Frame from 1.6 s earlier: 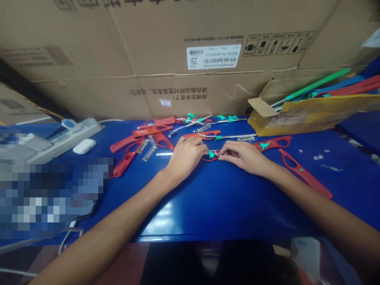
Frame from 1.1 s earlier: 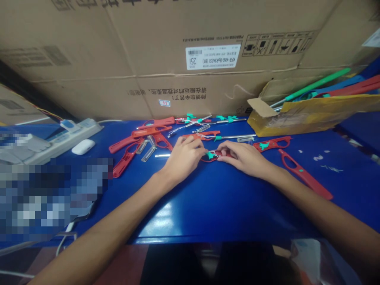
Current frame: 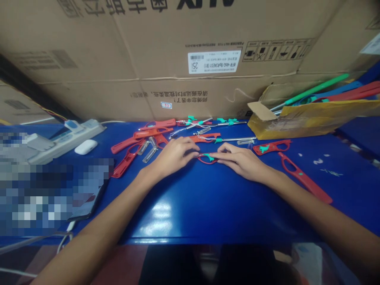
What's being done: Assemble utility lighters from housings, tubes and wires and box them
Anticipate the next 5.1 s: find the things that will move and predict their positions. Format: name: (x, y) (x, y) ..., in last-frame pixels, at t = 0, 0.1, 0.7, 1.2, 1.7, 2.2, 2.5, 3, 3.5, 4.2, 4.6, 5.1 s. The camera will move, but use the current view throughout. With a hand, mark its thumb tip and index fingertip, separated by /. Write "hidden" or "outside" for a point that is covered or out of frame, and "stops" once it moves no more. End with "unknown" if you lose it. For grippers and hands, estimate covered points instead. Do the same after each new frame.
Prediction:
red housing cover half: (162, 141) (162, 141) (162, 141) (162, 141) (162, 141) (162, 141) (162, 141) (162, 141) (161, 143) (189, 145) (211, 144) (219, 153)
left hand: (199, 153)/(201, 152) (200, 154)/(202, 155) (193, 154)/(195, 157) (193, 149)/(194, 142) (191, 147)/(189, 144) (185, 142)/(182, 137) (157, 128)/(155, 121) (150, 130)/(153, 128) (155, 141)/(169, 139) (197, 135)/(183, 118) (201, 139)/(195, 132) (196, 150)/(197, 148)
right hand: (220, 161)/(207, 156) (220, 161)/(207, 157) (217, 163)/(209, 160) (218, 161)/(210, 157) (230, 146)/(222, 143) (226, 152)/(220, 147) (225, 153)/(218, 146) (226, 151)/(220, 144) (226, 150)/(219, 144) (218, 158)/(215, 133) (226, 152)/(217, 139) (227, 158)/(221, 150)

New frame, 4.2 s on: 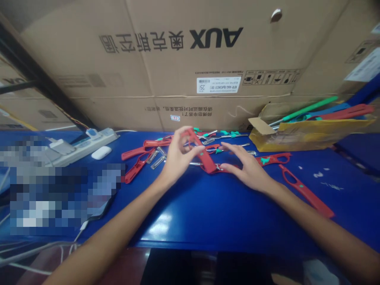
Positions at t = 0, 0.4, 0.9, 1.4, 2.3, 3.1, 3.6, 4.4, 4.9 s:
red utility lighter with metal tube: (210, 169) (210, 169) (210, 167) (209, 167) (209, 167) (209, 164) (209, 159) (216, 154) (215, 160)
red housing cover half: (201, 152) (216, 153) (223, 162) (222, 166) (221, 167) (220, 163) (219, 158) (228, 158) (228, 162)
left hand: (203, 146)/(191, 131) (206, 149)/(201, 143) (201, 159)/(202, 157) (200, 165)/(200, 164) (200, 165)/(200, 164) (201, 164)/(199, 164) (202, 159)/(207, 154) (206, 152)/(208, 136) (207, 160)/(209, 157)
right hand: (222, 167)/(219, 144) (228, 162)/(221, 150) (230, 168)/(224, 160) (228, 173)/(224, 167) (227, 172)/(224, 167) (227, 168)/(225, 160) (228, 162)/(229, 163) (222, 165)/(233, 164) (222, 168)/(236, 164)

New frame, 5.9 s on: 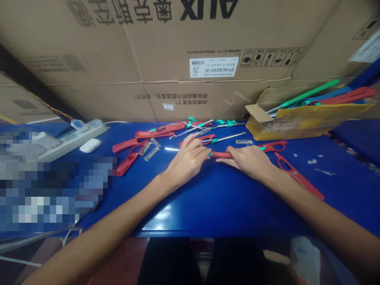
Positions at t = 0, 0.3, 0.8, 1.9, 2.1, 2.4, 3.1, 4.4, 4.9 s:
red utility lighter with metal tube: (216, 154) (213, 151) (201, 151) (189, 151) (189, 151) (187, 142) (191, 170) (197, 180) (197, 177)
red housing cover half: (226, 155) (223, 151) (214, 151) (203, 147) (203, 144) (202, 133) (195, 150) (206, 163) (205, 160)
tiny metal screw: hidden hidden hidden (317, 169) (319, 150) (237, 123) (232, 133) (214, 146) hidden
left hand: (210, 156)/(212, 154) (210, 152)/(209, 149) (206, 153)/(209, 147) (206, 152)/(205, 144) (206, 151)/(206, 138) (196, 143)/(201, 126) (200, 136)/(201, 140) (215, 154)/(216, 152) (211, 151)/(212, 150)
right hand: (218, 162)/(231, 156) (219, 157)/(224, 150) (221, 156)/(219, 143) (314, 167)/(321, 172) (320, 151)/(325, 156) (242, 125)/(241, 126) (237, 132)/(238, 132) (220, 147)/(215, 147) (221, 150)/(214, 134)

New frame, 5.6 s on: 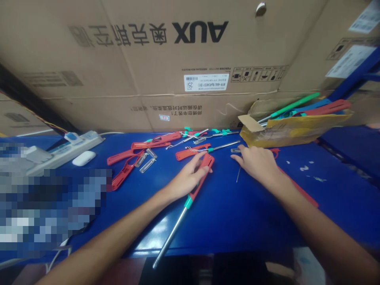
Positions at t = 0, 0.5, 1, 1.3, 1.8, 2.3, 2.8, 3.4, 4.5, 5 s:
red utility lighter with metal tube: (194, 193) (193, 201) (194, 202) (194, 202) (194, 201) (194, 200) (194, 201) (195, 201) (195, 204) (195, 205)
red housing cover half: (202, 174) (205, 184) stops
small red-handled screwdriver: (239, 170) (231, 153) (226, 151) (226, 152) (222, 153) (219, 156) (220, 156) (220, 155) (221, 156) (224, 156)
left hand: (211, 168)/(210, 154) (218, 183)/(216, 167) (219, 183)/(219, 169) (219, 183)/(219, 170) (219, 183)/(219, 170) (219, 183)/(218, 171) (218, 183)/(217, 169) (218, 184)/(217, 169) (220, 186)/(220, 171) (220, 186)/(220, 172)
right hand: (234, 155)/(240, 152) (229, 145)/(226, 135) (229, 144)/(231, 132) (227, 145)/(229, 133) (223, 151)/(222, 137) (223, 154)/(215, 142) (221, 152)/(216, 139) (224, 150)/(214, 138) (224, 153)/(215, 138) (223, 151)/(220, 144)

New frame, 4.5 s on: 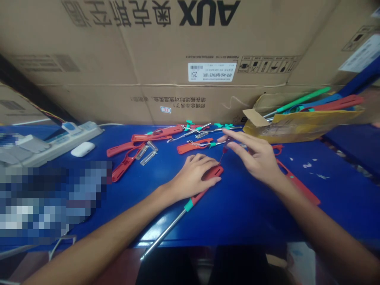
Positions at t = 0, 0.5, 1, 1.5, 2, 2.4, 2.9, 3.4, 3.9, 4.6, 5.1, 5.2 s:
right hand: (229, 146)/(220, 131) (228, 145)/(225, 137) (232, 143)/(225, 135) (234, 141)/(224, 134) (229, 142)/(228, 135) (230, 142)/(221, 125) (228, 143)/(222, 131) (228, 144)/(223, 135) (229, 143)/(220, 133) (228, 145)/(220, 140) (224, 148)/(215, 143) (227, 146)/(217, 141)

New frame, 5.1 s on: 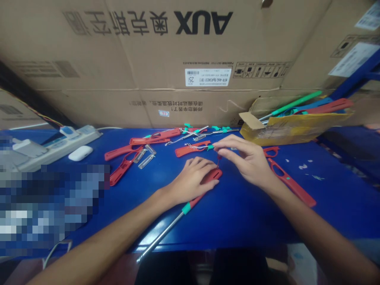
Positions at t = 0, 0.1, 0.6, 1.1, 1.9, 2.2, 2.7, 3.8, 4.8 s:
red utility lighter with metal tube: (194, 200) (193, 200) (194, 201) (194, 201) (198, 206) (197, 200) (197, 199) (219, 147) (220, 145)
red housing cover half: (207, 180) (207, 181) (207, 181) (208, 181) (212, 185) (209, 186) (207, 188) (229, 151) (229, 149)
small red-handled screwdriver: (219, 156) (221, 154) (220, 156) (221, 155) (238, 149) hidden hidden hidden hidden
left hand: (220, 182)/(221, 171) (220, 182)/(221, 170) (219, 182)/(220, 170) (219, 181)/(220, 170) (224, 184)/(223, 167) (216, 172)/(213, 163) (198, 156)/(199, 161) (204, 167)/(205, 170) (205, 169)/(205, 171)
right hand: (221, 151)/(212, 146) (224, 149)/(213, 144) (224, 151)/(217, 147) (220, 152)/(222, 146) (233, 139)/(230, 135) (218, 158)/(215, 158) (212, 200)/(203, 185) (225, 153)/(227, 155) (227, 152)/(228, 148)

